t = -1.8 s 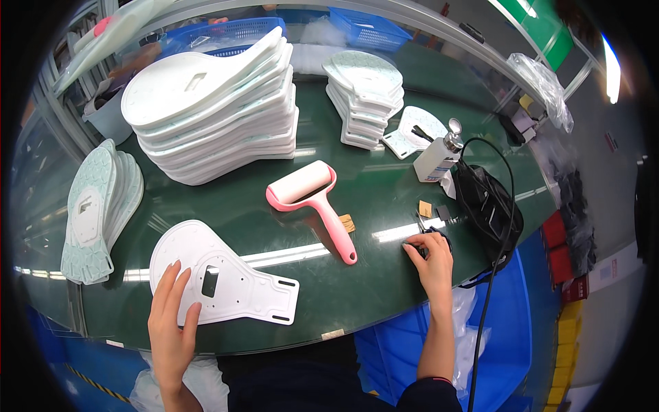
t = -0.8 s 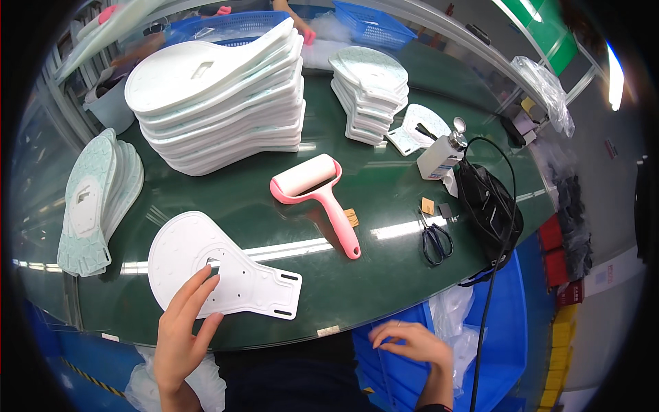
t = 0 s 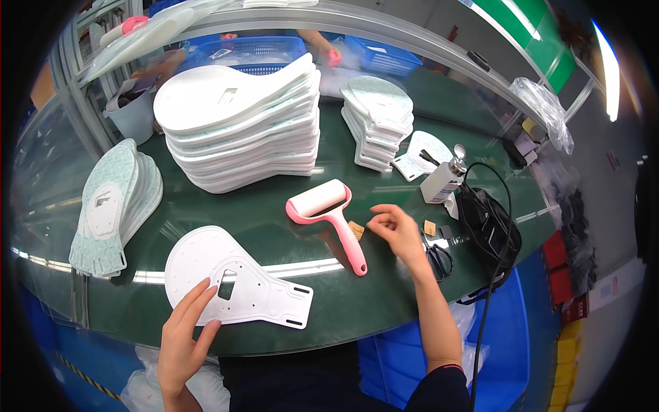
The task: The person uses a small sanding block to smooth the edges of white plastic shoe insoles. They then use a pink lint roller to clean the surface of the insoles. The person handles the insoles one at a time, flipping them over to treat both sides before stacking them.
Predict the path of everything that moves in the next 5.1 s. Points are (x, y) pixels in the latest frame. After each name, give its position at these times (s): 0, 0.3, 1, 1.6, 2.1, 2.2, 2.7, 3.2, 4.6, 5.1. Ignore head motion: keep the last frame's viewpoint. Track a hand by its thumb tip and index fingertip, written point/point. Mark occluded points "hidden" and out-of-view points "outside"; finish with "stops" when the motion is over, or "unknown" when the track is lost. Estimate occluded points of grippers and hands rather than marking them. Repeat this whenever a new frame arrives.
white insole with mint patterned side: (234, 281) (234, 281) (234, 281) (234, 280) (219, 287) (193, 290) (165, 311) hidden hidden hidden
pink lint roller: (334, 215) (334, 215) (334, 215) (334, 215) (427, 318) (405, 268) (397, 249) (396, 254) (243, 249) (349, 302)
small tan sanding block: (356, 230) (356, 230) (356, 228) (428, 212) stops
left hand: (215, 324)/(212, 292) (174, 301)/(165, 277) (173, 298)/(165, 277) (180, 291)/(159, 273) (156, 282)/(163, 269) (125, 287)/(137, 269) (98, 298)/(117, 268) unknown
right hand: (376, 224)/(379, 211) (388, 221)/(396, 200) (363, 221)/(363, 204) (348, 234)/(359, 214) (436, 317)/(434, 306) (425, 277)/(420, 267) (408, 262)/(408, 254) (407, 266)/(407, 257) (266, 257)/(263, 245) (362, 315)/(360, 293)

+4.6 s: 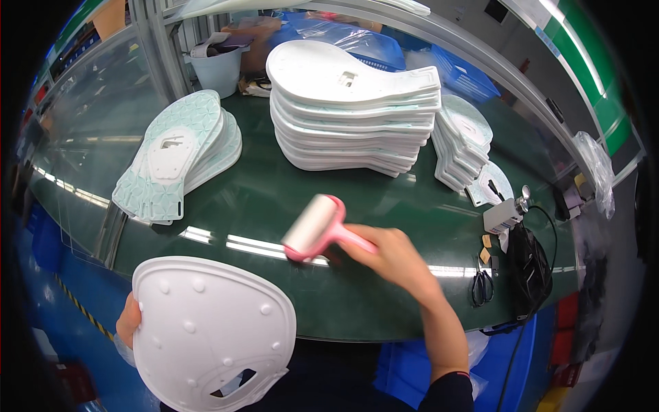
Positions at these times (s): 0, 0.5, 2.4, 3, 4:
pink lint roller: (332, 233) (419, 305) (195, 272) (388, 239) (459, 234)
right hand: (351, 246)/(347, 233) (422, 319)/(424, 299) (231, 282)/(232, 265) (404, 252)/(403, 241) (463, 252)/(461, 251)

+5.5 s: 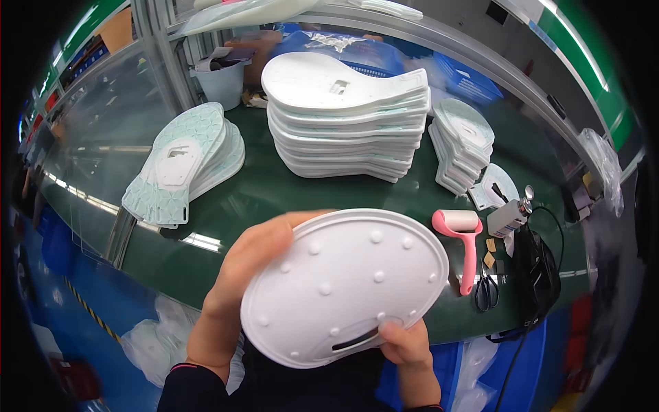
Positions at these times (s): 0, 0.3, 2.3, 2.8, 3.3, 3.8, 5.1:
white insole with mint patterned side: (345, 290) (381, 263) (323, 284) (341, 284) (355, 297) (350, 313) (355, 309)
small tan sanding block: (491, 245) hidden (496, 247) (505, 243) (447, 314) (396, 354) (396, 358)
left hand: (272, 225)/(318, 212) (320, 330)/(296, 234) (236, 267)/(272, 248) (257, 274)/(293, 253) (271, 298)/(329, 268) (269, 326)/(320, 302) (300, 326)/(368, 289)
right hand: (395, 323)/(376, 281) (419, 309)/(408, 265) (487, 244)/(497, 245) (499, 241)/(507, 237) (433, 319)/(458, 288) (356, 333)/(385, 324) (350, 338)/(383, 329)

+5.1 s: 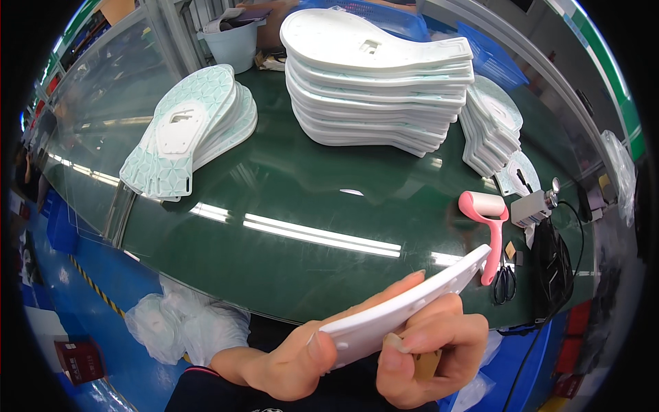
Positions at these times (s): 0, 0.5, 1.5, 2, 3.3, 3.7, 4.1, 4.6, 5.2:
white insole with mint patterned side: (391, 314) (397, 314) (396, 308) (392, 310) (375, 288) (356, 272) (372, 288) (345, 257) (351, 276)
pink lint roller: (493, 224) (493, 224) (493, 224) (493, 224) (493, 224) (493, 224) (532, 223) (474, 324) (510, 246)
small tan sanding block: (425, 363) (414, 362) (417, 344) (450, 336) (466, 319) (452, 280) stops
left hand: (329, 347)/(399, 283) (347, 343)/(402, 294) (331, 329)/(380, 289) (313, 312)/(381, 276) (235, 267)/(330, 231) (223, 247)/(305, 211) (242, 289)/(346, 222) (244, 255)/(338, 188) (196, 246)/(290, 186)
right hand: (382, 347)/(421, 337) (371, 340)/(404, 333) (376, 329)/(410, 319) (406, 324)/(441, 310) (460, 310)/(476, 295) (490, 252)/(506, 242) (528, 250)/(525, 241) (456, 356)/(484, 323) (517, 268)/(513, 259)

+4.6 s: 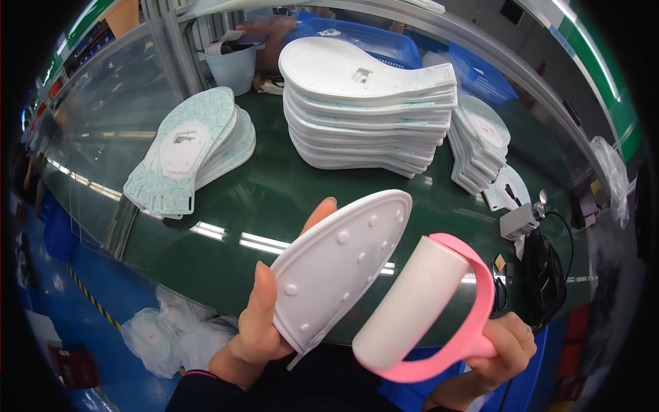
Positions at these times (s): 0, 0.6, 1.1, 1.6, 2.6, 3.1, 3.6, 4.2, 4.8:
white insole with mint patterned side: (338, 270) (343, 287) (336, 296) (354, 296) (407, 244) (427, 229) (394, 245) (378, 330) (365, 304)
pink lint roller: (458, 330) (497, 258) (482, 240) stops
left hand: (253, 266)/(332, 210) (207, 259)/(289, 208) (185, 267)/(253, 209) (206, 258)/(263, 210) (333, 373)/(344, 286) (350, 399)/(344, 304) (332, 329)/(321, 301) (346, 366)/(350, 358) (348, 368)/(291, 257)
right hand: (443, 359)/(470, 329) (504, 278)/(501, 270) (481, 259)/(485, 253) (447, 364)/(416, 299) (532, 262)/(458, 201) (552, 214)/(467, 148) (451, 267)/(433, 215) (439, 336)/(464, 276) (439, 336)/(477, 283)

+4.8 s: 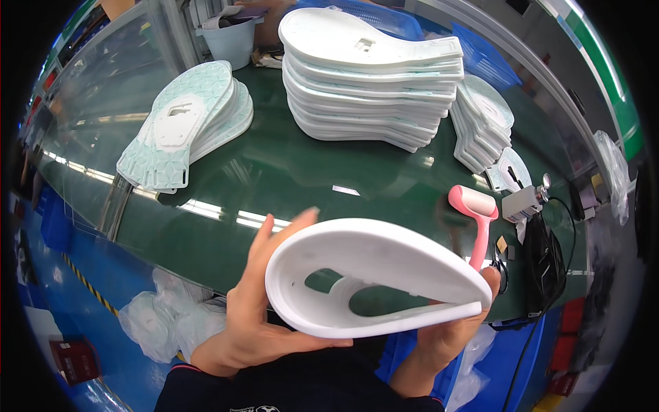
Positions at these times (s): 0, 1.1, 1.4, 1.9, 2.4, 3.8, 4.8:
white insole with mint patterned side: (371, 276) (388, 308) (390, 296) (392, 293) (396, 296) (374, 280) (377, 296)
small tan sanding block: hidden (446, 267) hidden hidden hidden (438, 273) (428, 362)
left hand: (351, 348)/(291, 222) (366, 334)/(360, 267) (373, 321)/(378, 314) (372, 323)/(381, 319) (373, 322)/(381, 318) (357, 302)/(360, 290) (362, 326)/(372, 324)
right hand: (448, 314)/(486, 259) (402, 327)/(441, 284) (386, 342)/(445, 293) (418, 332)/(480, 254) (420, 351)/(472, 272) (433, 277)/(448, 267) (393, 349)/(431, 331)

